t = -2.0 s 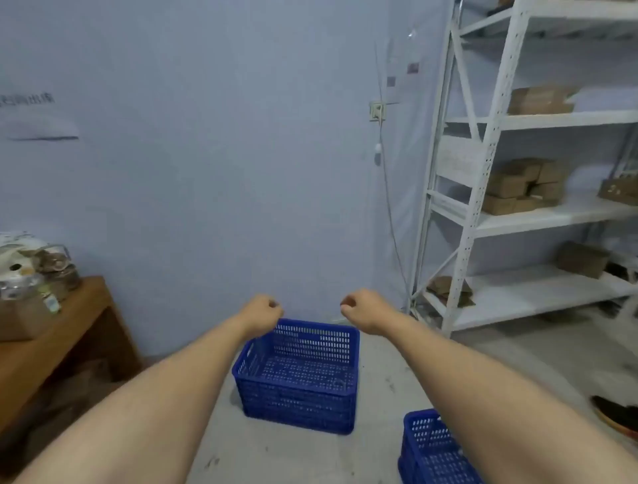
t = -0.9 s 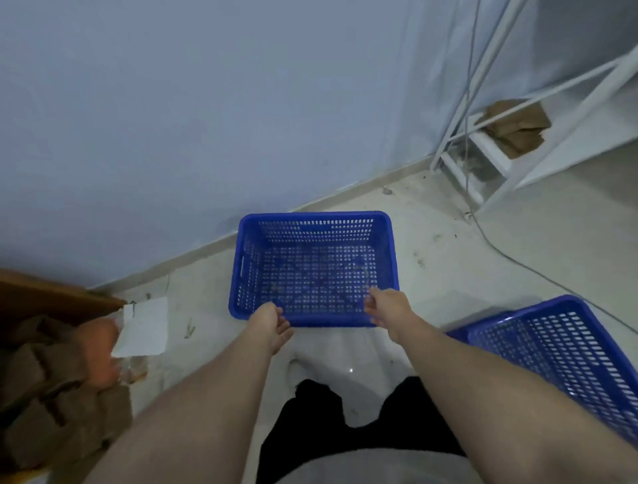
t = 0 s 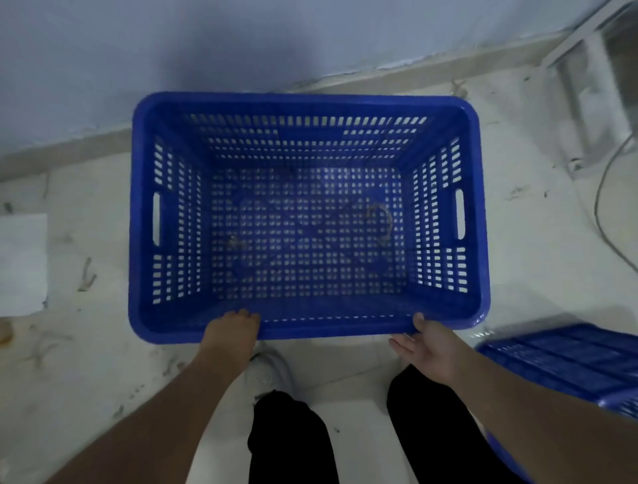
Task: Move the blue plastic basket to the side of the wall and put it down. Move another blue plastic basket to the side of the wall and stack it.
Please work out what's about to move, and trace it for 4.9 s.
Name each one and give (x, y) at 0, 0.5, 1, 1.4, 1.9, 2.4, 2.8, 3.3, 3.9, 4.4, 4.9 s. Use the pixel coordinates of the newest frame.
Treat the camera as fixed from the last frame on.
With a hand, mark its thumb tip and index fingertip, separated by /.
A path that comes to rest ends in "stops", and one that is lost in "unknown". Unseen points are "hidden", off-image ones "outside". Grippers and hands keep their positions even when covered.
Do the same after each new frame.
dark blue plastic basket: (309, 220) (261, 183) (416, 252) stops
dark blue plastic basket: (568, 374) (568, 374) (568, 374) (568, 374) (568, 374) (568, 374) (568, 374) (568, 374) outside outside outside
left hand: (240, 332)/(255, 312) (223, 302)/(233, 285) (253, 129)/(225, 184) unknown
right hand: (409, 316)/(402, 311) (383, 247)/(378, 243) outside unknown

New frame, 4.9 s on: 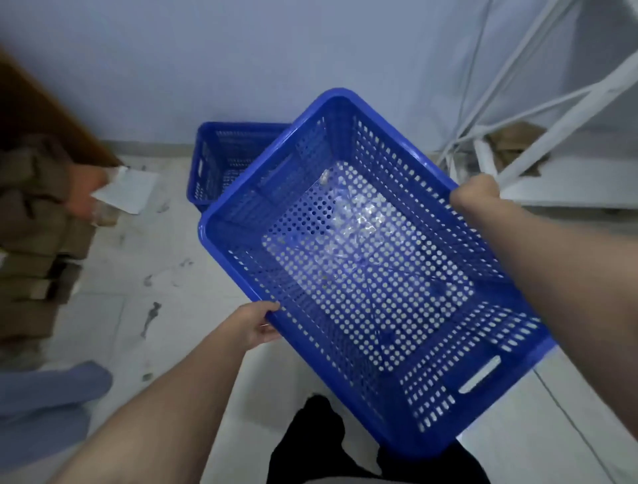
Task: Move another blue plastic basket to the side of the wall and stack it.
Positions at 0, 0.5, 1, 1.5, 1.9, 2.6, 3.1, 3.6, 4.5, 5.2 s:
dark blue plastic basket: (371, 267) (292, 179) (282, 154) (276, 158) (269, 141) (265, 142) (259, 130) (257, 128) (255, 116) (249, 118)
left hand: (281, 308)/(278, 306) (227, 229)/(229, 234) (234, 163)/(236, 164) (229, 147)/(230, 154) (202, 125)/(203, 133) (169, 109)/(162, 115) (165, 116)/(160, 118) (162, 124)/(156, 121) (188, 145)/(184, 150) (187, 162)/(194, 155)
right hand: (457, 197)/(463, 194) (309, 14)/(295, 17) (279, 23)/(267, 19) (269, 78)/(264, 73) (323, 122)/(333, 98) (348, 121)/(353, 124) (342, 114)/(346, 115) (343, 133)/(349, 132) (290, 157)/(299, 157) (305, 164)/(302, 158)

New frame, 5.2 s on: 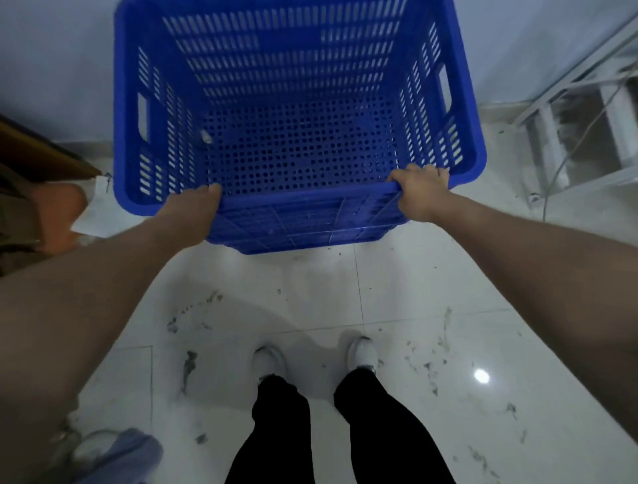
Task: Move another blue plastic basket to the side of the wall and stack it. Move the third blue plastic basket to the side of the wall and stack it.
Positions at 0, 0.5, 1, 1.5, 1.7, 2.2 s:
dark blue plastic basket: (299, 125) (291, 124) (304, 74) hidden hidden hidden
left hand: (203, 217)/(212, 202) (207, 229)/(203, 202) (254, 218)/(246, 218) unknown
right hand: (406, 196)/(392, 180) (401, 204)/(391, 191) (408, 181)/(420, 213) unknown

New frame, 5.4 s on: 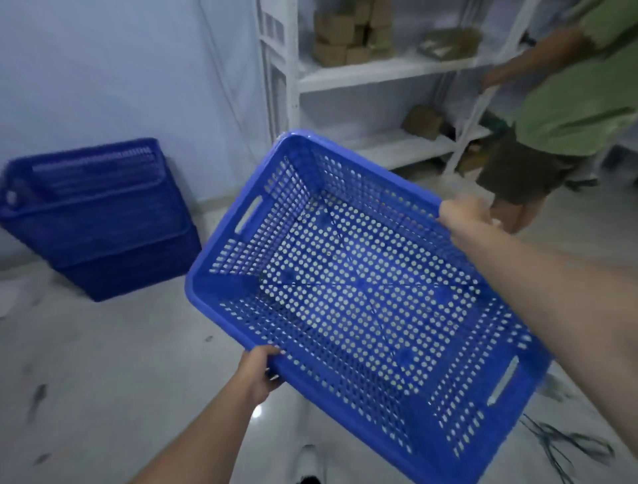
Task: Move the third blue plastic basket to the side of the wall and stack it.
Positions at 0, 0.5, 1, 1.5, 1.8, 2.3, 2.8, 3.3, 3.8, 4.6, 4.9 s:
lighter blue plastic basket: (369, 299) (247, 213) (167, 151) (92, 137) (69, 128) (77, 119) (77, 131) (46, 107) (37, 110) (29, 113) (31, 116)
left hand: (282, 354)/(276, 344) (185, 296)/(184, 290) (114, 219)/(105, 219) (6, 195)/(14, 198) outside outside outside outside outside outside outside
right hand: (442, 213)/(443, 219) (279, 112)/(283, 118) (167, 53)/(164, 54) (72, 31)/(61, 34) (62, 32)/(57, 34) (58, 49)/(52, 50) (71, 72)/(67, 71) (104, 86)/(108, 74) (133, 102)/(144, 102) (125, 103)/(131, 103) (125, 105)/(135, 107)

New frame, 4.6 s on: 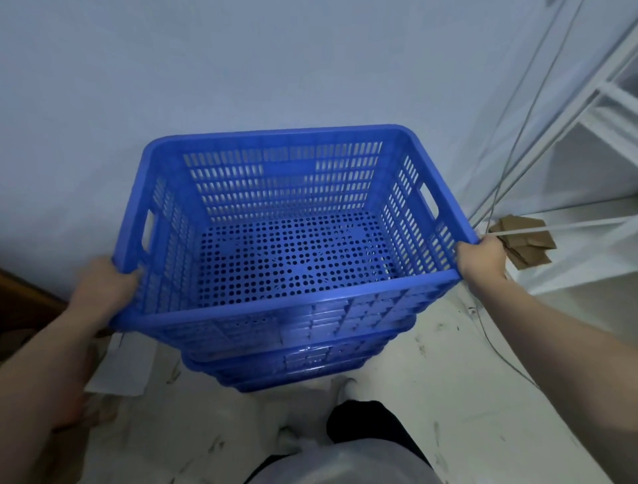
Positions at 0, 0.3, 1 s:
lighter blue plastic basket: (291, 239) (289, 243) (311, 249)
left hand: (141, 271)/(130, 276) (140, 276)/(115, 278) (225, 303)/(212, 304)
right hand: (459, 246)/(466, 246) (460, 251)/(465, 249) (423, 257)/(422, 261)

